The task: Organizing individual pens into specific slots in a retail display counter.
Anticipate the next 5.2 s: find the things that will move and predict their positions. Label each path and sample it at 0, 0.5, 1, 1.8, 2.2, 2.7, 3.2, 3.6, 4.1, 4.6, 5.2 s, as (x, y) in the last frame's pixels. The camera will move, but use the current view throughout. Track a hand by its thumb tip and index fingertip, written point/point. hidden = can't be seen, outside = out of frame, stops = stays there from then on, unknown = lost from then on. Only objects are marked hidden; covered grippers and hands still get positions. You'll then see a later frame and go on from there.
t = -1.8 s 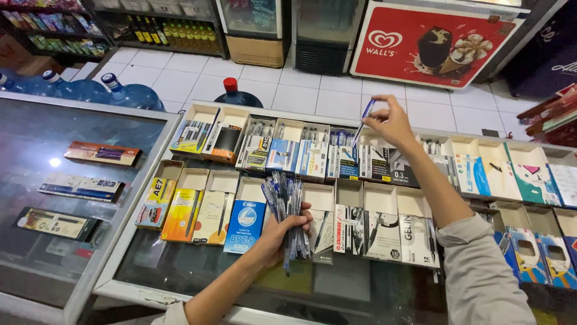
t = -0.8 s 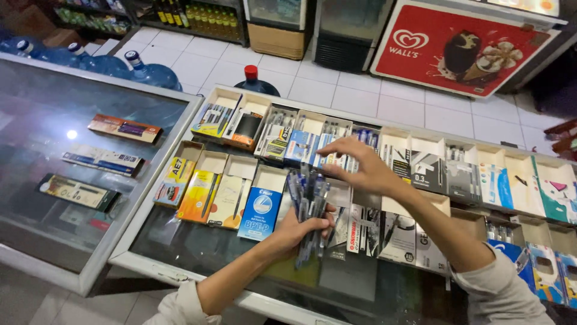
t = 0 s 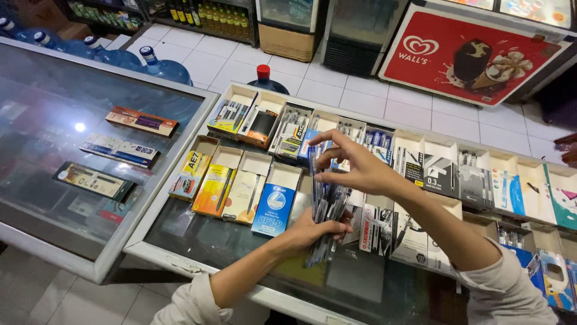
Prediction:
blue-capped pen: (314, 176) (385, 100) (380, 123) hidden hidden hidden hidden hidden hidden hidden hidden
blue-capped pen: hidden hidden hidden hidden (330, 204) (347, 173) (404, 117) (396, 126) (384, 147) hidden hidden
blue-capped pen: hidden hidden hidden hidden hidden hidden hidden hidden hidden (337, 201) (355, 163)
left hand: (344, 227)/(349, 221) (337, 225)/(342, 216) (335, 225)/(342, 213) (339, 230)/(345, 218) (337, 234)/(345, 222) (339, 233)/(348, 221) (333, 230)/(342, 218) (332, 228)/(341, 217) (333, 227)/(341, 216) (339, 233)/(345, 219) (339, 232)/(343, 221)
right hand: (314, 178)/(310, 144) (384, 102)/(403, 68) (382, 123)/(391, 97) (343, 167)/(335, 161) (341, 192)/(338, 188) (355, 170)/(358, 131) (406, 115)/(417, 92) (398, 120)/(409, 100) (381, 143)/(386, 143) (344, 191)/(342, 192) (364, 156)/(375, 126)

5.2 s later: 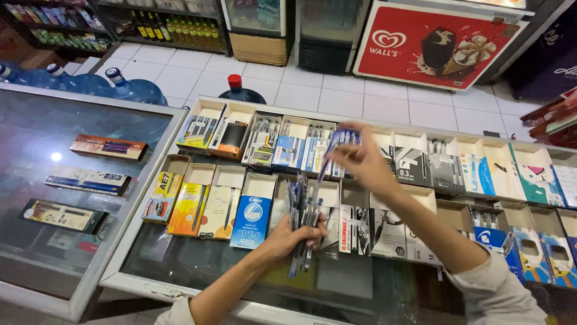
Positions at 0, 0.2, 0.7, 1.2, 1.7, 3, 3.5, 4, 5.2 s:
bunch of pens: (303, 226) (288, 216) (287, 215) (287, 215) (286, 213) (297, 221) (291, 216) (290, 216) (296, 226)
blue-capped pen: (325, 162) (361, 107) (347, 122) (340, 130) (337, 143) hidden hidden hidden hidden
blue-capped pen: hidden hidden hidden hidden hidden (306, 155) (374, 110) (361, 128) hidden
left hand: (319, 231)/(323, 220) (305, 216)/(307, 206) (303, 217)/(306, 208) (304, 216)/(306, 207) (303, 214)/(305, 205) (314, 229)/(319, 218) (307, 220)/(312, 210) (307, 219)/(311, 209) (310, 234)/(326, 217)
right hand: (333, 154)/(341, 124) (363, 98)/(385, 73) (345, 121)/(355, 98) (339, 134)/(343, 113) (339, 137)/(339, 132) (312, 157)/(313, 121) (377, 102)/(385, 78) (362, 124)/(364, 107) (303, 193)/(302, 178)

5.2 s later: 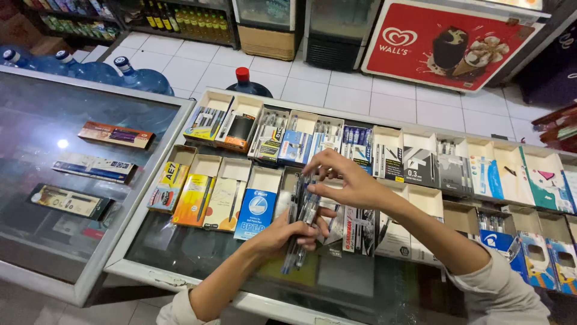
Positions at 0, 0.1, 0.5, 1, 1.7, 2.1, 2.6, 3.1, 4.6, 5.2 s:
bunch of pens: (300, 222) (299, 224) (299, 222) (292, 214) (295, 215) (294, 214) (300, 217) (302, 228) (208, 201) (194, 199)
blue-capped pen: (308, 199) (307, 201) (317, 177) (371, 99) (361, 123) (354, 138) hidden hidden hidden hidden
clear black-ink pen: hidden hidden hidden hidden hidden hidden hidden (326, 210) (291, 95) (285, 118)
left hand: (314, 231)/(331, 214) (312, 233)/(330, 212) (313, 230)/(330, 210) (307, 219)/(318, 200) (309, 220)/(318, 202) (309, 219)/(318, 202) (314, 222)/(324, 208) (318, 232)/(333, 220) (220, 197)/(234, 186) (205, 203)/(221, 196)
right hand: (308, 189)/(307, 174) (309, 189)/(305, 186) (330, 153)/(323, 146) (377, 95)/(399, 65) (360, 122)/(365, 99) (356, 134)/(355, 128) (316, 202)/(312, 190) (328, 209)/(340, 165) (299, 87)/(310, 65) (284, 109)/(290, 96)

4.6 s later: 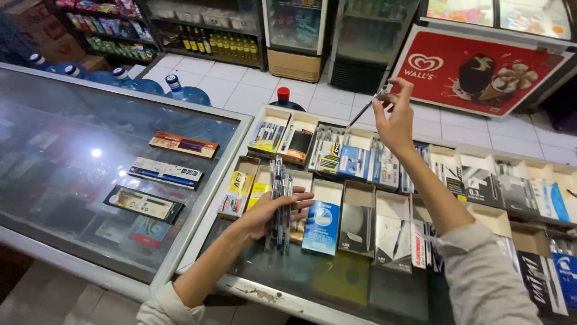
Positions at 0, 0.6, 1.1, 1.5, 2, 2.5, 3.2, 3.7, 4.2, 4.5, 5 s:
bunch of pens: (279, 202) (268, 199) (266, 202) (267, 204) (267, 205) (266, 205) (268, 204) (266, 202) (263, 203) (266, 203) (268, 204)
clear black-ink pen: (366, 107) (345, 129) (340, 141) (340, 142) hidden hidden hidden hidden hidden hidden hidden
clear black-ink pen: hidden hidden hidden hidden hidden hidden hidden (264, 182) (261, 167) (306, 113) (352, 110)
left hand: (293, 199)/(302, 190) (281, 203)/(291, 198) (278, 202)/(293, 196) (280, 202)/(293, 192) (279, 202)/(292, 192) (279, 203)/(292, 192) (280, 203)/(294, 191) (282, 206)/(290, 201) (277, 199)/(288, 194) (278, 204)/(289, 194) (279, 206)/(293, 197)
right hand: (374, 100)/(390, 81) (346, 122)/(351, 109) (339, 133)/(344, 123) (340, 135)/(345, 123) (340, 130)/(346, 123) (334, 130)/(341, 120) (333, 128)/(333, 113) (261, 174)/(265, 168) (259, 170)/(260, 144) (308, 102)/(325, 80) (350, 104)/(362, 84)

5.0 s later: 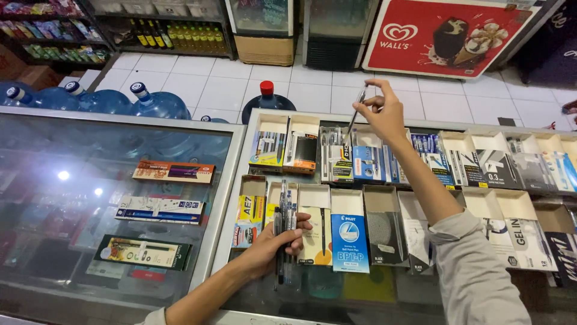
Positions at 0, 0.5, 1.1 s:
clear black-ink pen: (356, 111) (345, 128) (341, 137)
right hand: (354, 105)/(365, 81) (340, 132)/(348, 109) (338, 143)/(344, 123)

